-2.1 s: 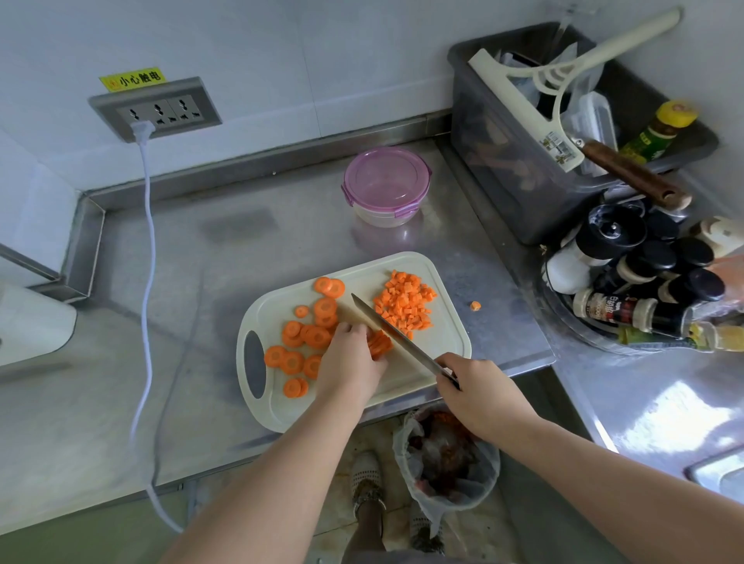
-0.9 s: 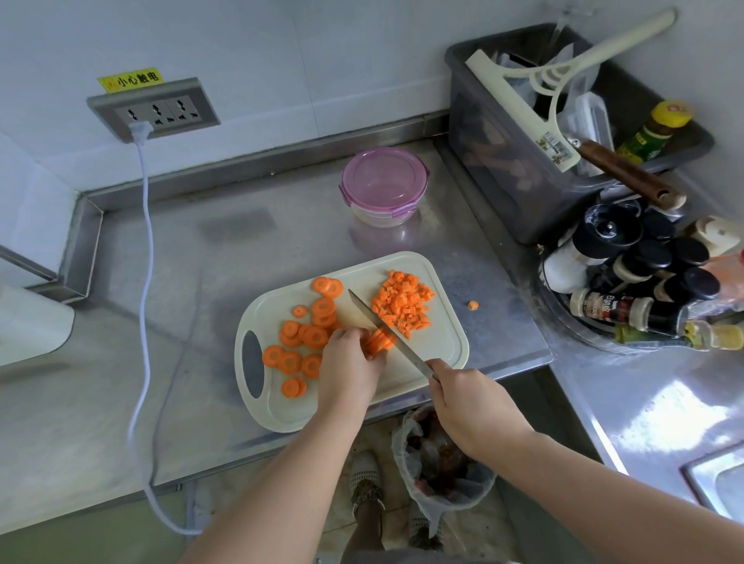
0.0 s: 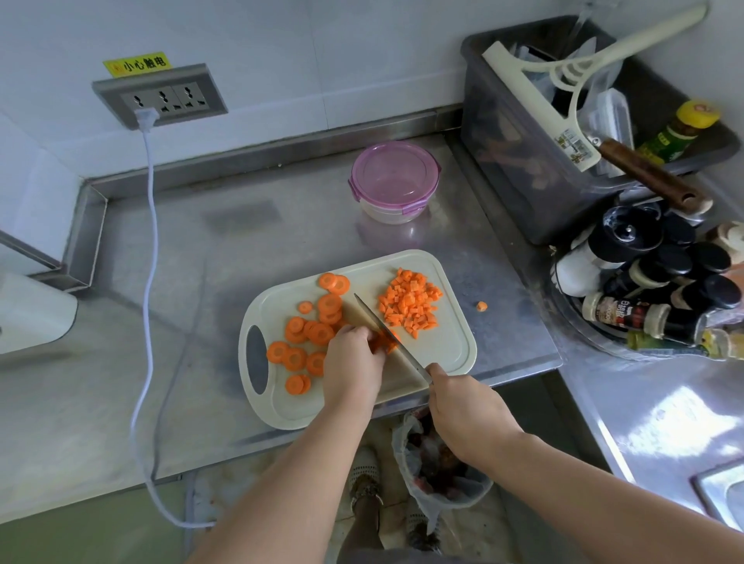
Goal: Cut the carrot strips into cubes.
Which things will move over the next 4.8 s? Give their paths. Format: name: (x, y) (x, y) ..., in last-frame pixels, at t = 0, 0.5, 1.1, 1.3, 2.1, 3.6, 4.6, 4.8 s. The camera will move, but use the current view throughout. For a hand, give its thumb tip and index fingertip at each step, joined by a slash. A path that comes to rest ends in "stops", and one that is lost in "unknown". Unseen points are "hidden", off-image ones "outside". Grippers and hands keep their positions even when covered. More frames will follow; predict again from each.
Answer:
kitchen knife with black handle: (413, 361) (423, 351) (408, 365) (407, 365) (427, 352) (423, 286) stops
stack of carrot slices: (330, 306) (330, 306) (330, 306) (330, 306) (330, 306) (332, 306) (320, 300) (318, 294)
left hand: (380, 338)/(375, 337) (387, 339)/(378, 333) (373, 342)/(371, 339) (375, 342)/(372, 341) (385, 333)/(379, 328) (341, 306)/(332, 281) (324, 313)/(328, 286) (320, 299)/(326, 293)
right hand: (441, 390)/(427, 365) (439, 367)/(434, 367) (436, 395)/(425, 378) (438, 396)/(425, 378) (443, 365)/(440, 371) (434, 306)/(434, 327) stops

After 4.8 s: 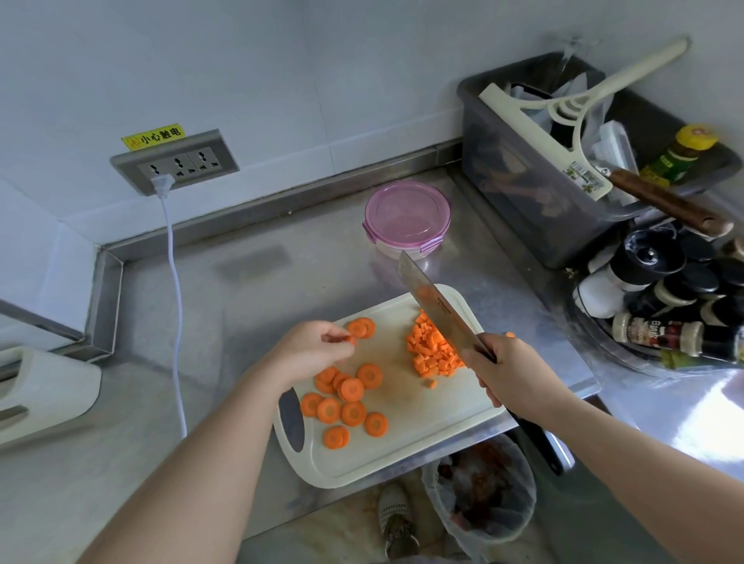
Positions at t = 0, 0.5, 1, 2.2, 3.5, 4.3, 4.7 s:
kitchen knife with black handle: (456, 329) (455, 332) (451, 339) (435, 394) (432, 396) (441, 396) (426, 412)
stack of carrot slices: (348, 342) (370, 371) (375, 373) (403, 382) stops
left hand: (351, 347)/(355, 339) (370, 361)/(377, 358) (369, 383)/(377, 357) (401, 375)/(391, 364) (406, 375)/(397, 375) (404, 372)/(395, 373) (394, 379)/(391, 382)
right hand: (466, 348)/(472, 370) (464, 350)/(471, 371) (461, 359)/(469, 379) (442, 413)/(443, 425) (459, 428)/(446, 405) (460, 416)/(449, 402) (453, 438)/(440, 423)

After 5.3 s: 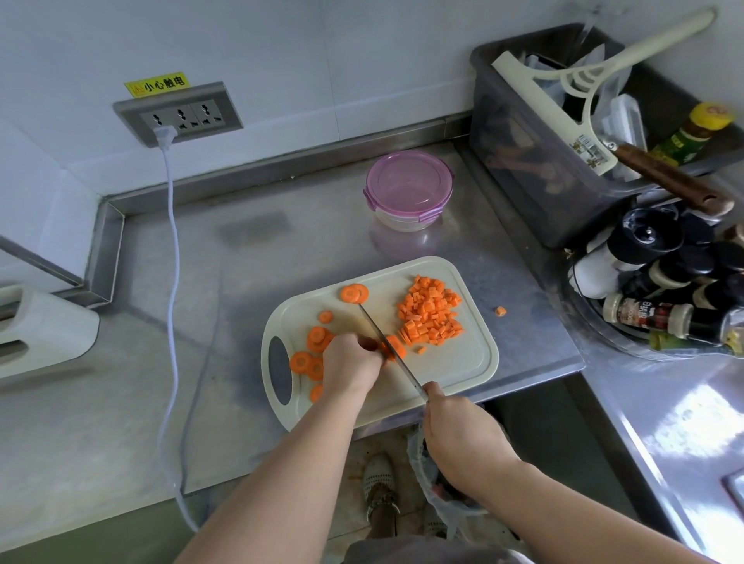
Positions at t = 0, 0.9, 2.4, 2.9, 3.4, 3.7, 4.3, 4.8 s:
kitchen knife with black handle: (408, 373) (432, 368) (455, 389) (450, 401) (499, 325) (489, 330) (484, 329) (491, 327)
small bunch of carrot strips: hidden hidden (431, 377) (420, 390) (405, 377) (404, 379) stops
left hand: (385, 344)/(377, 344) (377, 345)/(374, 339) (348, 321)/(353, 311) (415, 380)/(423, 379) (400, 379)/(413, 362) (407, 377)/(420, 356) (409, 370)/(400, 363) (418, 336)/(398, 308)
right hand: (438, 405)/(425, 382) (450, 385)/(439, 362) (518, 421)/(496, 387) (507, 411)/(488, 400) (519, 350)/(507, 332) (511, 356)/(500, 338) (505, 355)/(495, 337) (510, 351)/(500, 333)

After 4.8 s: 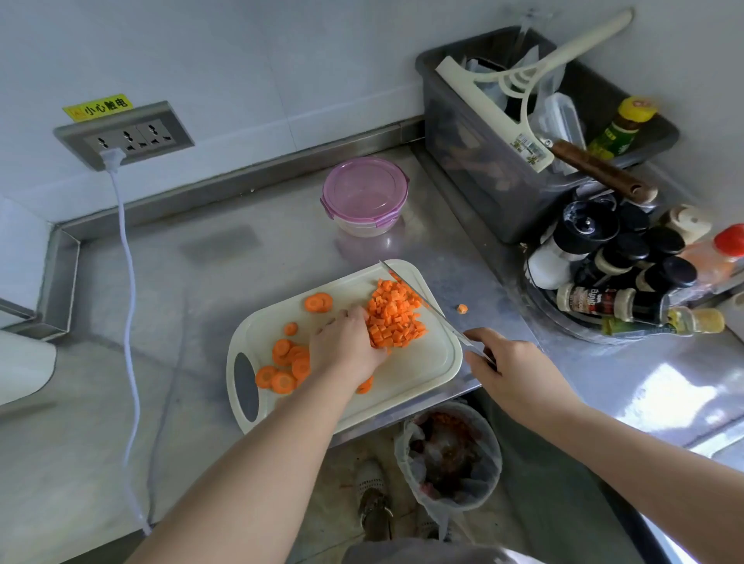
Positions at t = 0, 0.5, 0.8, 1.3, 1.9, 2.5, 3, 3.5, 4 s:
kitchen knife with black handle: (449, 326) (450, 325) (451, 325) (453, 326) (450, 329) (453, 329) (451, 331) (439, 335) (439, 342)
left hand: (382, 340)/(361, 314) (377, 339)/(361, 310) (377, 336)/(359, 314) (364, 338)/(352, 317) (354, 376)/(361, 372) (371, 356)/(364, 333) (372, 345)/(370, 339) (348, 374)/(352, 376) (372, 372)/(364, 363)
right hand: (467, 348)/(458, 331) (468, 346)/(459, 330) (469, 346)/(460, 330) (469, 346)/(460, 330) (462, 347)/(453, 329) (467, 347)/(459, 333) (466, 347)/(456, 332) (454, 354)/(444, 337) (459, 362)/(449, 346)

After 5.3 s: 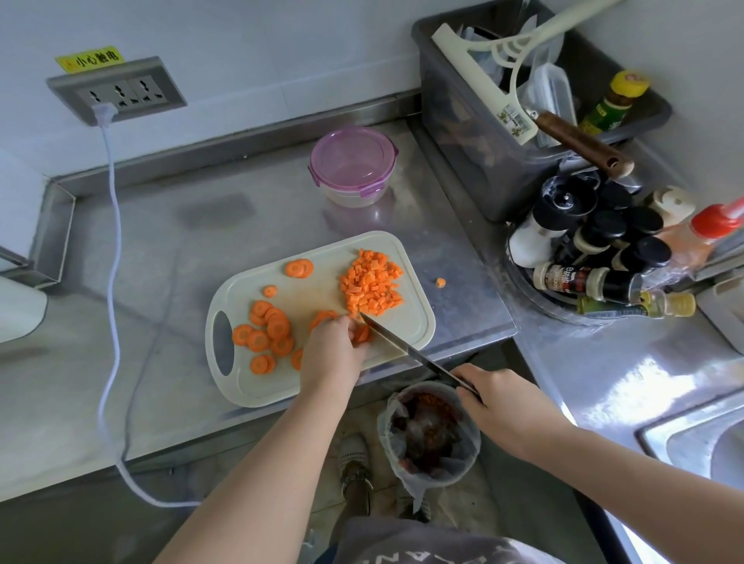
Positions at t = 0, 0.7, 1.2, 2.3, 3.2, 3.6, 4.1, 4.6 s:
kitchen knife with black handle: (421, 358) (418, 360) (418, 362) (418, 326) (415, 297) (416, 298) (414, 304) (370, 337)
small bunch of carrot strips: (360, 334) (361, 335) (361, 334) (373, 319) hidden hidden hidden hidden
left hand: (364, 336)/(356, 332) (366, 333)/(357, 336) (364, 330)/(358, 337) (304, 290)/(323, 279) (323, 328)/(330, 301) (327, 322)/(344, 317) (324, 328)/(329, 307) (325, 316)/(310, 304)
right hand: (456, 379)/(448, 378) (448, 379)/(441, 377) (445, 376)/(447, 384) (454, 339)/(448, 333) (440, 314)/(431, 298) (441, 320)/(433, 305) (436, 323)/(430, 311) (383, 352)/(402, 375)

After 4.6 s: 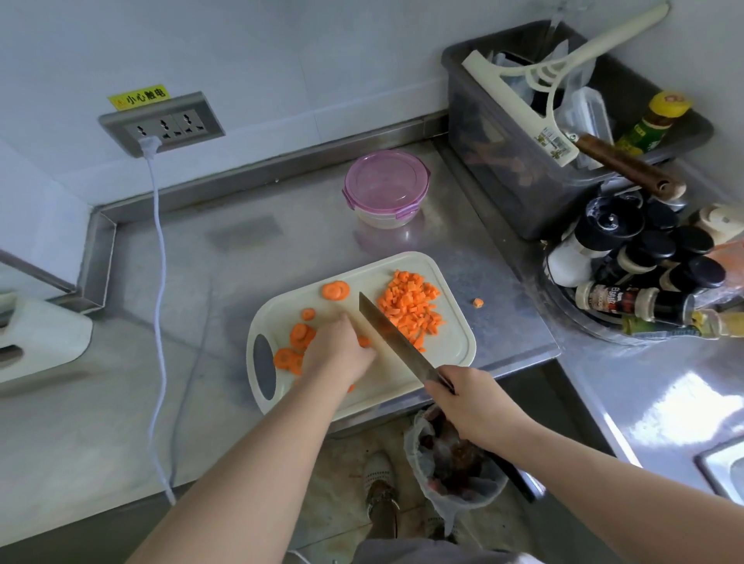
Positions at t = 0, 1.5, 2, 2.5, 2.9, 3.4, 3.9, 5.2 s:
kitchen knife with black handle: (416, 362) (403, 367) (403, 366) (402, 366) (397, 368) (395, 366) (398, 368) (438, 397)
stack of carrot slices: (363, 341) (377, 353) (378, 352) (377, 353) (376, 354) (376, 354) (373, 355) (373, 375)
left hand: (366, 339)/(349, 327) (376, 354)/(372, 352) (376, 351)/(373, 349) (373, 353)/(371, 350) (375, 350)/(373, 351) (373, 350)/(373, 347) (372, 353)/(370, 349) (378, 376)/(389, 357)
right hand: (430, 377)/(451, 400) (419, 381)/(412, 376) (423, 385)/(418, 383) (424, 389)/(415, 379) (420, 390)/(412, 384) (423, 398)/(414, 381) (422, 385)/(412, 378) (486, 407)/(467, 390)

